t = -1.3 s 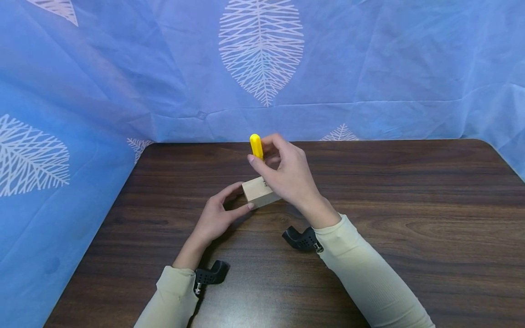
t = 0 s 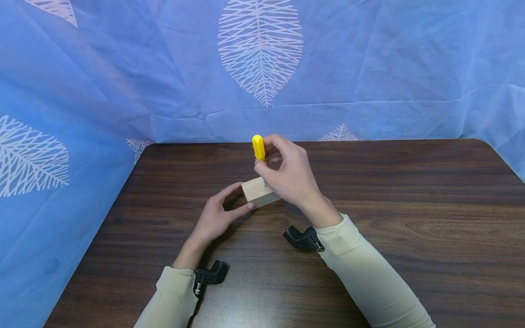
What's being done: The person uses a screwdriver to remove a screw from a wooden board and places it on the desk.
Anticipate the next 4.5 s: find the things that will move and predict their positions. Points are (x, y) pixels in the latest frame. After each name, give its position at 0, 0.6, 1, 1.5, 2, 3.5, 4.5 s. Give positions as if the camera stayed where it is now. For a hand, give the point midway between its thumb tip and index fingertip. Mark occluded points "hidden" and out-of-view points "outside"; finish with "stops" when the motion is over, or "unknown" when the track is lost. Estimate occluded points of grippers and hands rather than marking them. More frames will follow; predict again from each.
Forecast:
yellow-handled screwdriver: (261, 159) (290, 157) (350, 183) (377, 215) (377, 217) (379, 234) (379, 234)
small metal screw: (266, 187) (266, 185) (266, 185) (266, 185) (266, 185) (264, 184) (332, 209)
right hand: (263, 155) (291, 150) (349, 171) (379, 196) (381, 190) (269, 183) (337, 201)

